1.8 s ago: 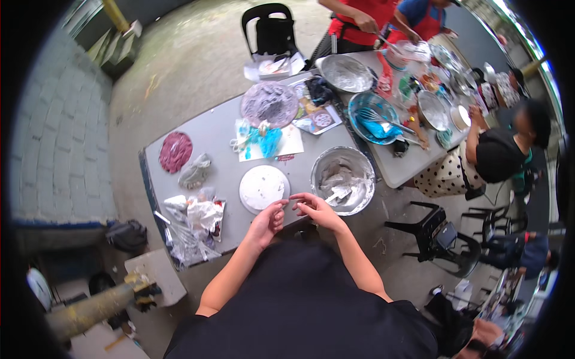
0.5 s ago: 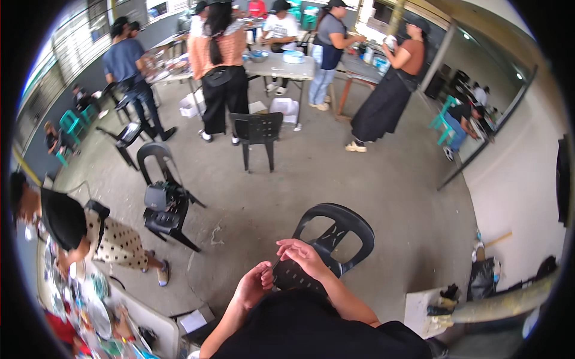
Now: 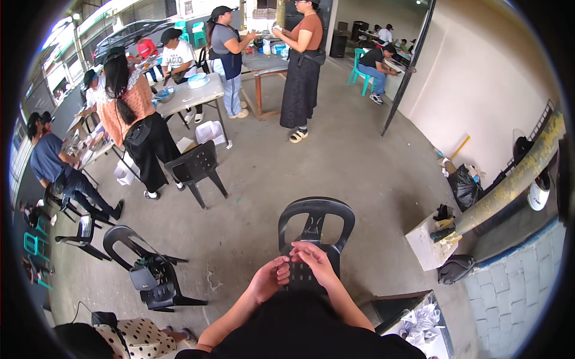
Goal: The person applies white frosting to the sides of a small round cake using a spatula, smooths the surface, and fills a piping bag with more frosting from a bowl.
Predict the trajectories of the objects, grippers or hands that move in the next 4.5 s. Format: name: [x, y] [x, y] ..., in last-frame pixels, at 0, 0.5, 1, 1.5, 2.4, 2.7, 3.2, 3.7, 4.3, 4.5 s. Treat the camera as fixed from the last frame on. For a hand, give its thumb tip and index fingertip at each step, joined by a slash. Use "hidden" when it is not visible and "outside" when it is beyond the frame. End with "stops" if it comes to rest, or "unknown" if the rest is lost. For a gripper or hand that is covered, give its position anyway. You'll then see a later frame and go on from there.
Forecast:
left hand: [281, 261]/[287, 262] [276, 265]/[280, 266] [271, 261]/[275, 262] [268, 258]/[272, 258] [251, 271]/[254, 268] [258, 275]/[261, 273] [246, 288]/[252, 288] outside outside outside
right hand: [301, 254]/[293, 245] [299, 265]/[292, 255] [293, 262]/[286, 254] [295, 258]/[286, 251] [272, 260]/[262, 258] [281, 263]/[270, 259] [280, 268]/[262, 265] [265, 357]/outside outside outside

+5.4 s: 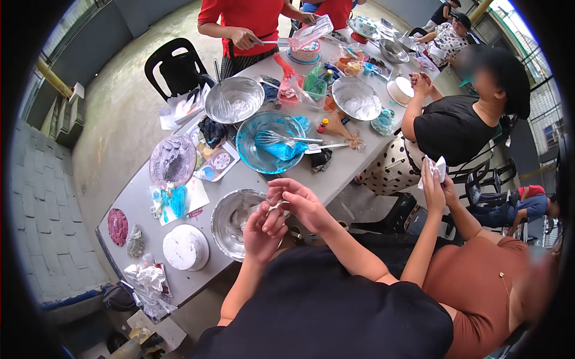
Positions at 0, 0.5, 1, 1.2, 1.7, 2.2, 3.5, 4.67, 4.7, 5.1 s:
left hand: [258, 207]/[267, 207] [272, 165]/[278, 163] [351, 112]/[359, 111] [358, 98]/[365, 97] [366, 88]/[372, 89] [359, 71]/[354, 68] [353, 64]/[350, 63] [295, 256]/[302, 244] [295, 253]/[301, 242] [278, 215]/[282, 213]
right hand: [288, 193]/[273, 182] [298, 153]/[287, 147] [368, 101]/[359, 96] [380, 98]/[372, 93] [378, 90]/[372, 84] [370, 78]/[366, 75] [364, 65]/[359, 62] [282, 197]/[280, 194] [281, 199]/[283, 199] [291, 218]/[288, 216]

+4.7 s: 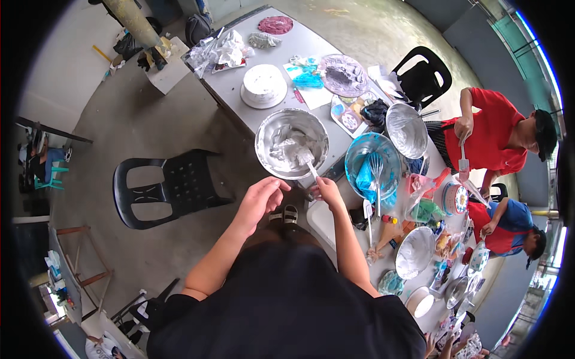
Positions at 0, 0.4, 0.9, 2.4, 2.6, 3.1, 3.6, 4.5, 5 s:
metal mixing bowl of white frosting: [291, 144] [291, 144] [292, 147] [285, 142] [282, 139] [276, 137] [278, 148] [278, 151] [279, 153]
white spatula: [309, 164] [300, 157] [274, 140] [272, 137] [268, 133] [273, 130] [272, 132] [287, 122] [277, 108]
left hand: [275, 181]/[287, 189] [305, 173]/[306, 178] [251, 141]/[249, 144] [249, 133]/[247, 132] [244, 128]/[250, 125] [242, 121]/[253, 117] [249, 126]/[254, 123] [276, 110]/[274, 108] [268, 95]/[268, 92]
right hand: [318, 178]/[317, 181] [304, 185]/[304, 183] [301, 179]/[309, 177] [281, 170]/[296, 173] [280, 170]/[297, 172] [279, 167]/[301, 167] [288, 175]/[312, 171] [292, 180]/[312, 172] [295, 182]/[314, 173]

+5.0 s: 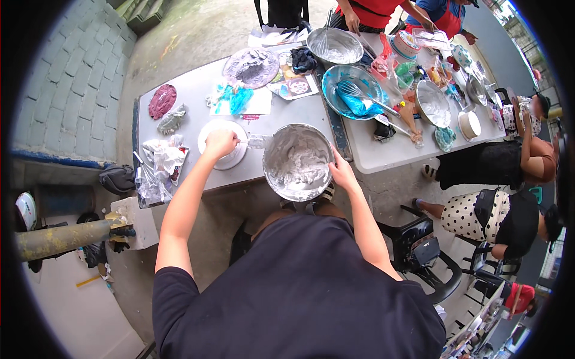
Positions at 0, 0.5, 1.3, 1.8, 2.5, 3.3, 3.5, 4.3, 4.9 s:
metal mixing bowl of white frosting: [298, 162] [303, 161] [302, 155] [303, 155] [300, 156] [295, 149] [293, 148] [290, 144] [289, 141]
white spatula: [249, 142] [255, 164] [257, 164] [247, 180] [247, 180] [251, 185] [245, 184] [252, 166] [233, 171]
left hand: [238, 142]/[233, 141] [242, 169]/[247, 163] [241, 180]/[246, 169] [233, 192]/[242, 179] [237, 186]/[238, 192] [244, 195]/[248, 198] [236, 194]/[240, 198] [241, 186]/[241, 176] [227, 191]/[229, 184]
right hand: [331, 164]/[332, 143] [335, 164]/[338, 147] [334, 163]/[337, 148] [333, 163]/[336, 148] [333, 161]/[337, 148] [322, 164]/[328, 150] [320, 163]/[327, 150] [313, 165]/[317, 156] [310, 164]/[310, 162]

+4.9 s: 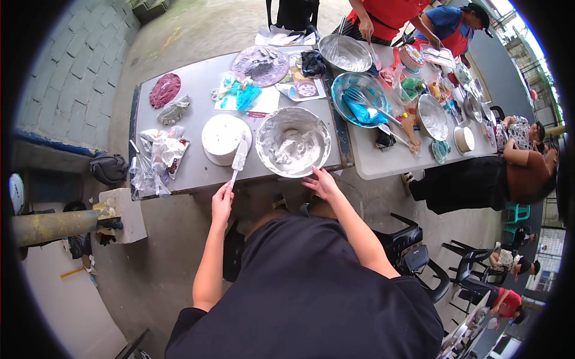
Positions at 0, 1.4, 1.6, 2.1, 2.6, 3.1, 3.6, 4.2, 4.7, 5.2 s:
white spatula: [236, 168] [316, 138] [310, 132] [250, 127] [198, 100] [199, 104] [173, 88] [176, 80] [176, 80] [171, 90]
gray cleaning rag: [173, 110] [173, 110] [173, 110] [173, 110] [180, 122] [184, 124] [180, 106] [181, 105] [192, 109] [194, 129]
left hand: [229, 188]/[231, 181] [306, 173]/[307, 170] [286, 162]/[287, 155] [186, 114]/[178, 105] [181, 116]/[180, 117] [189, 126]/[184, 116] [172, 110]/[174, 102] [165, 96]/[180, 89] [173, 93]/[181, 88] [170, 100]/[180, 97]
right hand: [313, 166]/[312, 165] [316, 148]/[310, 145] [309, 142]/[303, 139] [250, 131]/[247, 130] [198, 106]/[196, 108] [196, 111]/[195, 111] [178, 105]/[178, 98] [177, 108]/[176, 95] [189, 108]/[188, 99] [171, 109]/[174, 103]

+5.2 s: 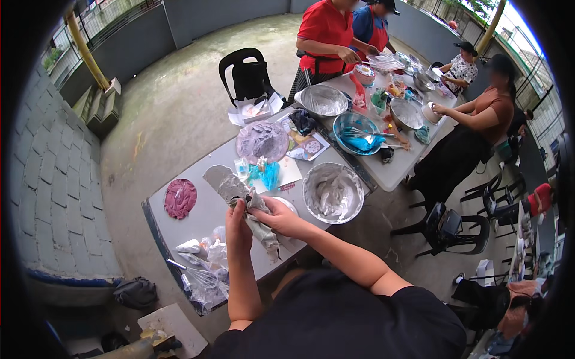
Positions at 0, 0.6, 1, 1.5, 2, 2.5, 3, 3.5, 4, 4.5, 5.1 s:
white spatula: [234, 192] [237, 197] [251, 191] [244, 200] [217, 202] [183, 235] [237, 222] [243, 218] [214, 205] [376, 163] [425, 147]
gray cleaning rag: [259, 221] [260, 225] [272, 224] [269, 235] [271, 255] [209, 189] [216, 198] stops
small white frosted cake on a round board: [282, 212] [282, 212] [282, 212] [282, 212] [282, 212] [282, 212] [282, 212] [274, 216] [303, 203] [420, 183] [457, 158]
left hand: [239, 201]/[246, 196] [236, 200]/[247, 193] [251, 197]/[264, 194] [244, 201]/[255, 196] [221, 207]/[229, 206] [203, 244]/[209, 242] [244, 234]/[249, 235] [247, 231]/[251, 232] [219, 220]/[226, 220] [377, 183]/[379, 182] [424, 160]/[427, 160]
right hand: [250, 210]/[243, 203] [253, 218]/[249, 202] [268, 218]/[266, 201] [266, 235]/[256, 212] [270, 247]/[261, 234] [223, 212]/[219, 193] [299, 237]/[300, 235] [293, 225]/[293, 219] [320, 220]/[318, 211] [411, 215]/[412, 210] [446, 188]/[447, 185]

